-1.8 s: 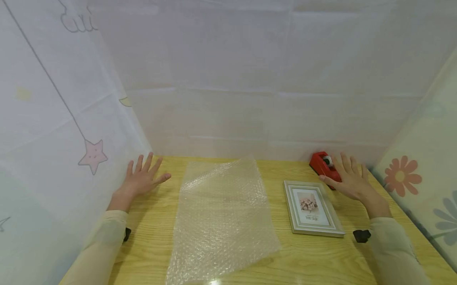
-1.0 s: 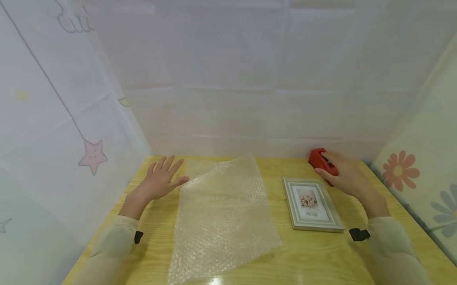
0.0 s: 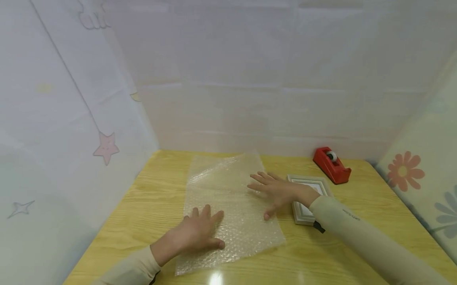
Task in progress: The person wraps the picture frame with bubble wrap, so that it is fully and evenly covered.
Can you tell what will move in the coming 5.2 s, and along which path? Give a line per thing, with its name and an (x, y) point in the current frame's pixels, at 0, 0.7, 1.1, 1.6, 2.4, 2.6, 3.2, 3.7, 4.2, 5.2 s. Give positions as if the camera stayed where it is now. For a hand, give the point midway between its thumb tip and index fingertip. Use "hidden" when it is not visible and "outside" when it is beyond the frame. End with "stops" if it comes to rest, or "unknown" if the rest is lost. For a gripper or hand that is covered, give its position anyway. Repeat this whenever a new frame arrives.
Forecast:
clear bubble wrap sheet: (230, 209) (236, 207) (242, 207) (248, 208) (250, 208) (250, 209) (250, 207) (244, 206) stops
white picture frame: (313, 199) (313, 199) (313, 199) (313, 199) (313, 199) (313, 199) (313, 199) (313, 199) (326, 208) (324, 205)
left hand: (218, 228) (219, 228) (223, 227) (227, 224) (224, 220) (223, 219) (232, 213) (289, 210) (300, 212) (303, 216)
right hand: (251, 201) (260, 209) (266, 213) (271, 216) (273, 219) (274, 220) (290, 210) (331, 192) (339, 195) (338, 203)

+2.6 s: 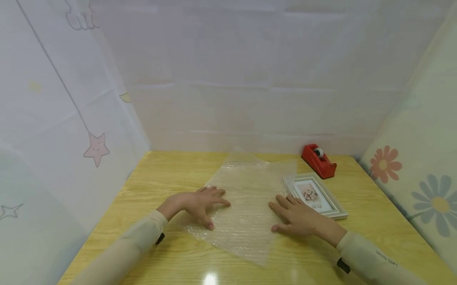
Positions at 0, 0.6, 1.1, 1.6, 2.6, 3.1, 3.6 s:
white picture frame: (313, 196) (313, 196) (313, 196) (314, 199) (312, 197) (317, 199) (329, 195)
left hand: (216, 216) (226, 209) (280, 204) (290, 206) (294, 209) (299, 209) (307, 208)
right hand: (266, 215) (281, 205) (318, 186) (326, 189) (326, 196) (331, 196) (344, 192)

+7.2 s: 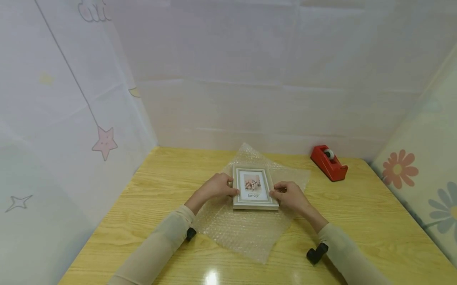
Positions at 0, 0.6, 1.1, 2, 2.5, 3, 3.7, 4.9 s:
clear bubble wrap sheet: (247, 202) (247, 202) (247, 202) (247, 202) (247, 202) (248, 203) (248, 201) (247, 188)
left hand: (227, 191) (228, 192) (229, 195) (233, 190) (232, 193) (232, 192) (232, 192) (229, 180)
right hand: (266, 191) (265, 191) (266, 193) (273, 179) (270, 207) (264, 228) (255, 227) (253, 191)

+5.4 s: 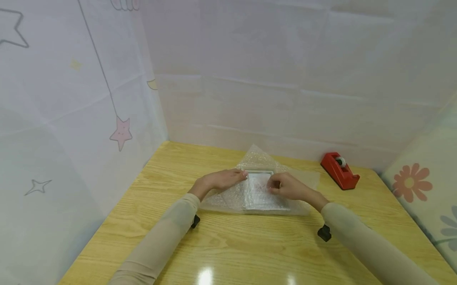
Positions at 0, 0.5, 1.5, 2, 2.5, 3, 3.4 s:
left hand: (240, 175) (245, 184) (257, 200) (259, 200) (255, 203) stops
right hand: (263, 190) (262, 193) (265, 199) (267, 203) (268, 197) (263, 157) (258, 150)

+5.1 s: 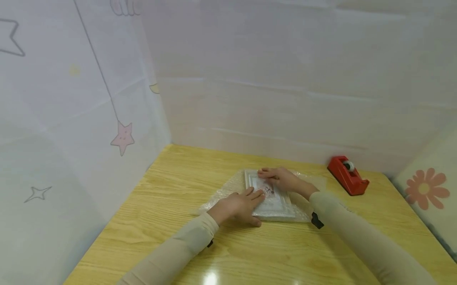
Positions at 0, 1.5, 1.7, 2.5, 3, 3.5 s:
left hand: (257, 210) (253, 176) (253, 179) stops
right hand: (256, 177) (257, 182) (257, 182) (277, 185) (320, 181) (316, 182)

